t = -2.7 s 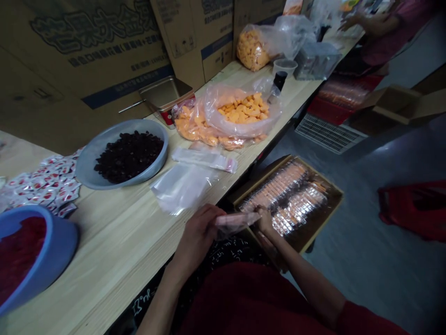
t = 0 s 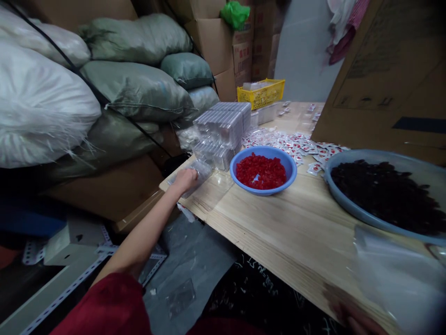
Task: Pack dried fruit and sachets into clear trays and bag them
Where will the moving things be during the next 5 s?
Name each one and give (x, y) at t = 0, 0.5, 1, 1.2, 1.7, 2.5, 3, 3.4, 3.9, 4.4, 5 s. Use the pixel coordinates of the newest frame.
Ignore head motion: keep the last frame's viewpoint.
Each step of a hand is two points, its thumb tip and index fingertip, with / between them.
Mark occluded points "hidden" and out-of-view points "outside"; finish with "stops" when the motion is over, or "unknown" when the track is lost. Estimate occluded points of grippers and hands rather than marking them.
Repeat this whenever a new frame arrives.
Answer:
clear compartment tray: (195, 175) (206, 158) (308, 244) (304, 244) (312, 239) stops
red dried fruit piece: hidden hidden hidden hidden hidden hidden hidden (271, 167) (336, 254) (332, 250) (332, 250)
dark dried fruit piece: hidden hidden hidden hidden hidden hidden hidden hidden (391, 207) (335, 256) (340, 254)
left hand: (196, 180)/(195, 181) (192, 160)/(193, 160) (308, 222)/(316, 224) (289, 182)/(292, 181) (271, 180)/(272, 181) (321, 218)/(323, 219) (261, 184)/(258, 183) (275, 170)/(271, 166) (332, 253)/(336, 254) (258, 184)/(255, 180) (260, 179)/(258, 180)

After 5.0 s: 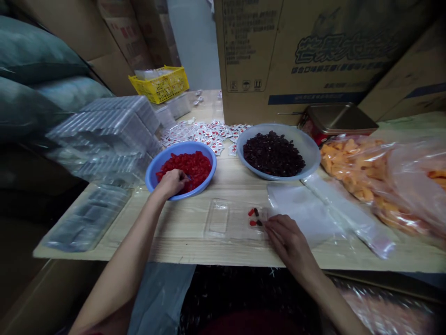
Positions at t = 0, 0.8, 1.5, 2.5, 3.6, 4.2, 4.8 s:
white and red sachet: hidden hidden hidden (233, 197) (238, 215) stops
white and red sachet: hidden hidden hidden (247, 191) (239, 238) stops
left hand: (188, 181)/(188, 183) (258, 232)/(264, 236) unknown
right hand: (269, 231)/(261, 226) (271, 250)/(262, 241) (260, 243)/(253, 231) (249, 193)/(248, 188) (244, 245)/(238, 239) (404, 224)/(395, 211) (426, 172)/(431, 172)

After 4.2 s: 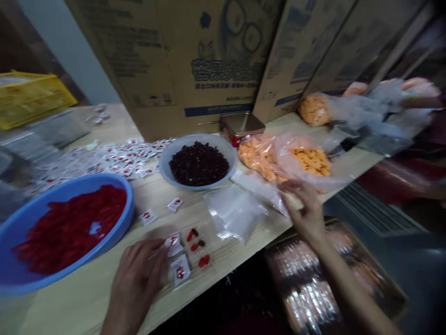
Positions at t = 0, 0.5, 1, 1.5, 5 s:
orange mango-shaped piece: hidden (298, 160) (314, 168) (137, 272) (156, 290)
right hand: (284, 195)/(279, 188) (292, 152)/(295, 151) (307, 172)/(312, 168) (151, 270)/(139, 283) (316, 153)/(314, 151)

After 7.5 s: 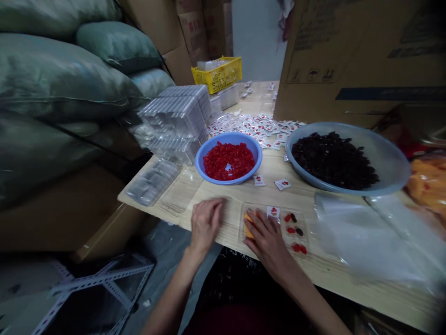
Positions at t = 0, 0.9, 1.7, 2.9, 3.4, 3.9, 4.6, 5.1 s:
clear compartment tray: (275, 229) (275, 229) (275, 229) (274, 232) (280, 238) (277, 247) (251, 222) (292, 224)
clear tray lid: (176, 194) (177, 190) (270, 258) (278, 235) (286, 240) (288, 251) (256, 223) (301, 228)
clear plastic bag: hidden hidden hidden hidden hidden (376, 239) (349, 224) (352, 230)
red dried fruit piece: (287, 218) (287, 218) (287, 218) (290, 223) (299, 232) (295, 229) (263, 204) (308, 203)
dark dried fruit piece: (293, 218) (293, 218) (293, 218) (297, 224) (307, 232) (302, 227) (268, 201) (313, 199)
red dried fruit piece: (291, 230) (291, 230) (291, 230) (293, 236) (299, 245) (298, 244) (268, 215) (315, 217)
dark dried fruit piece: (299, 232) (299, 232) (299, 232) hidden hidden hidden (277, 214) (321, 214)
red dried fruit pieces: (299, 248) hidden hidden (297, 254) (305, 264) (310, 265) (281, 227) (335, 232)
white and red sachet: (273, 214) (273, 214) (273, 214) (276, 218) (284, 225) (278, 228) (249, 208) (290, 207)
white and red sachet: (272, 235) (272, 235) (272, 235) (272, 243) (276, 248) (278, 257) (255, 232) (299, 234)
orange mango-shaped piece: (249, 232) (249, 232) (249, 232) (253, 233) (257, 233) (254, 252) (235, 236) (274, 236)
orange mango-shaped piece: (249, 217) (249, 217) (249, 217) (254, 219) (260, 219) (253, 234) (231, 219) (269, 217)
left hand: (218, 207)/(221, 201) (188, 195)/(190, 193) (229, 244)/(234, 241) (250, 224)/(244, 205) (256, 222)/(243, 198) (262, 245)/(259, 229) (241, 230)/(241, 215) (279, 228)/(277, 212)
right hand: (248, 236)/(242, 221) (271, 257)/(262, 247) (295, 258)/(288, 247) (306, 241)/(314, 223) (309, 240)/(318, 221) (328, 247)/(323, 225) (347, 245)/(350, 253) (347, 242)/(356, 255)

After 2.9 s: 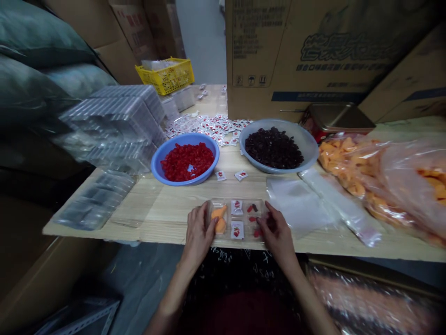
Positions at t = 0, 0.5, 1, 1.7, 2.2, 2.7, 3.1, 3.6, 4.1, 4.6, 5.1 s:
clear compartment tray: (237, 220) (242, 223) (239, 231) (217, 216) (250, 208) (257, 215) (262, 220) (263, 217) (271, 213) (282, 217) (299, 206)
clear tray lid: (237, 220) (243, 223) (243, 230) (219, 215) (252, 208) (261, 213) (265, 218) (266, 216) (274, 211) (286, 217) (304, 204)
clear plastic bag: hidden hidden (302, 202) (290, 197) (291, 201) (293, 200) (294, 201) (296, 201) (298, 202) (298, 205) (302, 204)
red dried fruit piece: (249, 208) (257, 213) (252, 211) (226, 197) (259, 188) (267, 197) (273, 205) (275, 205) (278, 199) hidden hidden
dark dried fruit piece: (254, 207) (262, 212) (257, 209) (230, 194) (262, 184) (270, 194) hidden hidden hidden hidden hidden
red dried fruit piece: (252, 219) (258, 224) (257, 223) (232, 206) (266, 197) (272, 208) (277, 215) (278, 214) (283, 209) hidden hidden
dark dried fruit piece: hidden hidden hidden (239, 204) (270, 195) (277, 206) (280, 207) (284, 208) (289, 209) hidden hidden
red dried fruit pieces: (257, 233) (263, 239) (266, 238) (244, 213) (280, 206) (282, 216) (285, 226) (285, 225) (293, 219) hidden hidden
white and red sachet: (237, 207) (244, 211) (238, 215) (214, 204) (246, 194) (256, 203) (262, 207) (262, 204) (268, 201) hidden hidden
white and red sachet: (237, 230) (241, 233) (242, 240) (222, 225) (256, 216) (263, 223) (265, 231) (265, 227) (274, 223) hidden hidden
orange mango-shaped piece: (220, 226) (224, 225) (222, 242) (205, 234) (238, 223) (246, 229) (247, 233) (248, 227) (256, 226) (273, 233) hidden
orange mango-shaped piece: (218, 213) (224, 212) (217, 226) (198, 219) (230, 208) (239, 214) (241, 216) (243, 211) (249, 211) (263, 216) (284, 208)
left hand: (215, 218)/(208, 202) (221, 214)/(208, 196) (227, 234)/(225, 221) (208, 226)/(207, 212) (239, 214)/(237, 202) (250, 219)/(242, 206) (253, 222)/(244, 207) (255, 217)/(248, 205) (261, 213)/(252, 206) (272, 219)/(266, 208) (279, 210)/(280, 206)
right hand: (262, 220)/(267, 203) (262, 217)/(270, 201) (274, 219)/(272, 203) (291, 214)/(294, 219) (289, 212)/(296, 219) (292, 211)/(294, 214) (288, 200)/(291, 208) (290, 201)/(288, 207) (303, 221)/(299, 223) (282, 212)/(278, 210) (291, 210)/(285, 211)

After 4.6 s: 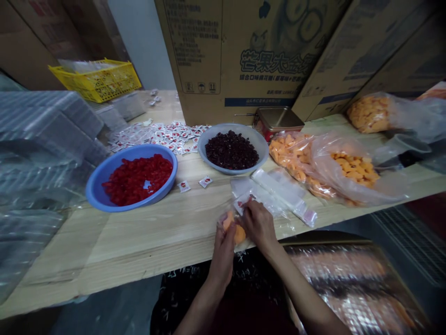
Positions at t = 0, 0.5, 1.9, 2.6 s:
clear compartment tray: (245, 217) (257, 203) (363, 242) (349, 276)
clear tray lid: (245, 217) (257, 203) (363, 241) (349, 275)
clear plastic bag: (258, 201) (258, 201) (359, 241) (367, 282)
orange mango-shaped piece: (229, 221) (245, 208) hidden hidden
left hand: (236, 221)/(232, 211) (241, 210)/(243, 206) (283, 247)/(265, 206) (325, 268)/(335, 269)
right hand: (246, 210)/(243, 210) (251, 208)/(247, 210) (416, 263)/(404, 241) (309, 325)/(308, 314)

